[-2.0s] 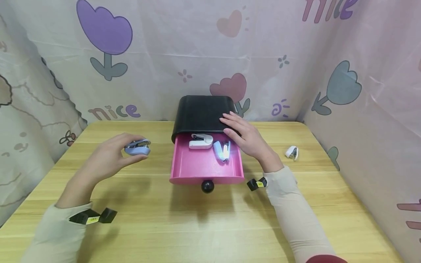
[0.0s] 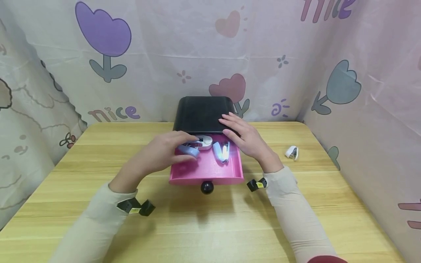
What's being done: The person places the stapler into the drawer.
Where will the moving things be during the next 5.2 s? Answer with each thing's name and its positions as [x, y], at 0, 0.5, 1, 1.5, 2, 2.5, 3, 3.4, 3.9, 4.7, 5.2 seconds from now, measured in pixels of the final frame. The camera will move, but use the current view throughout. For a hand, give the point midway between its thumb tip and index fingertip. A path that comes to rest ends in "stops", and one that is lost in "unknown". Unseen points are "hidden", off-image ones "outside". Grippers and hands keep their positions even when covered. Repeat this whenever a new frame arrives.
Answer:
left hand: [191, 152] [196, 157] [193, 153] [190, 148] [177, 129] [180, 121] stops

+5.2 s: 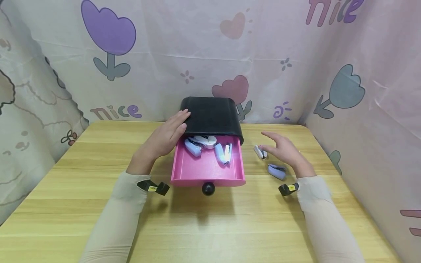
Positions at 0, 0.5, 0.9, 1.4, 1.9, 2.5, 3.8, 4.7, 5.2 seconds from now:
small white stapler: [261, 152] [261, 151] [262, 151] [263, 145] [261, 135] [255, 133] [212, 152] [210, 154] [209, 154]
right hand: [258, 140] [258, 148] [258, 150] [259, 144] [257, 134] [251, 133] [205, 154] [208, 156] [213, 152]

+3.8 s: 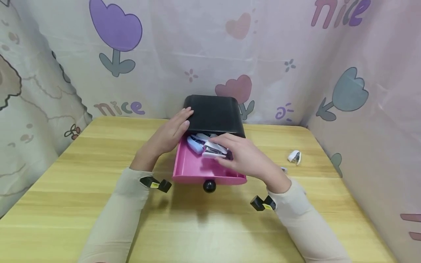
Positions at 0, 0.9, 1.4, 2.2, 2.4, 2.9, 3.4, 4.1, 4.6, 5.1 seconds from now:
small blue stapler: [284, 169] [284, 169] [284, 169] [284, 169] [284, 169] [284, 169] [277, 170] [277, 170] [273, 162] [267, 153]
right hand: [208, 151] [210, 154] [215, 151] [252, 154] [256, 159] [267, 165] [270, 171] [272, 173] [269, 165] [262, 155]

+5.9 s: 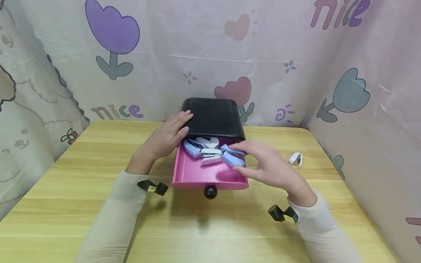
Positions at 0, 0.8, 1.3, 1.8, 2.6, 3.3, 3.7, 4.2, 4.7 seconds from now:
small blue stapler: [234, 158] [227, 172] stops
right hand: [228, 161] [222, 174] [224, 173] [241, 164] [281, 158] [295, 159] [294, 164] stops

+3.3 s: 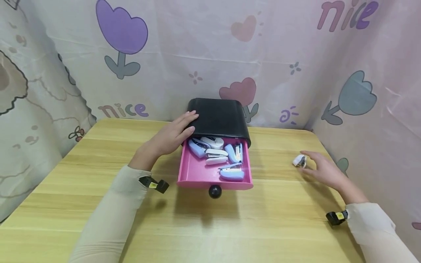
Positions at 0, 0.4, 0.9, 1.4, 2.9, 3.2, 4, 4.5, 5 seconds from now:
small white stapler: [300, 161] [300, 163] [300, 163] [302, 164] [280, 151] [275, 150] [245, 152] [223, 162] [206, 165]
right hand: [299, 161] [298, 165] [295, 164] [297, 165] [273, 153] [268, 152] [237, 155] [216, 165] [197, 169]

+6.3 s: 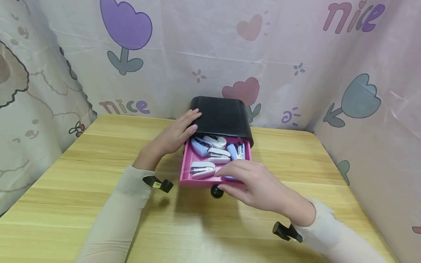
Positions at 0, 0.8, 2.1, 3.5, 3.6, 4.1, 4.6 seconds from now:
pink drawer with black knob: [217, 165] [217, 165] [217, 165] [219, 149] [219, 148] [219, 144] [219, 144]
right hand: [213, 185] [218, 208] [210, 191] [213, 158] [213, 156] [212, 147] [215, 150]

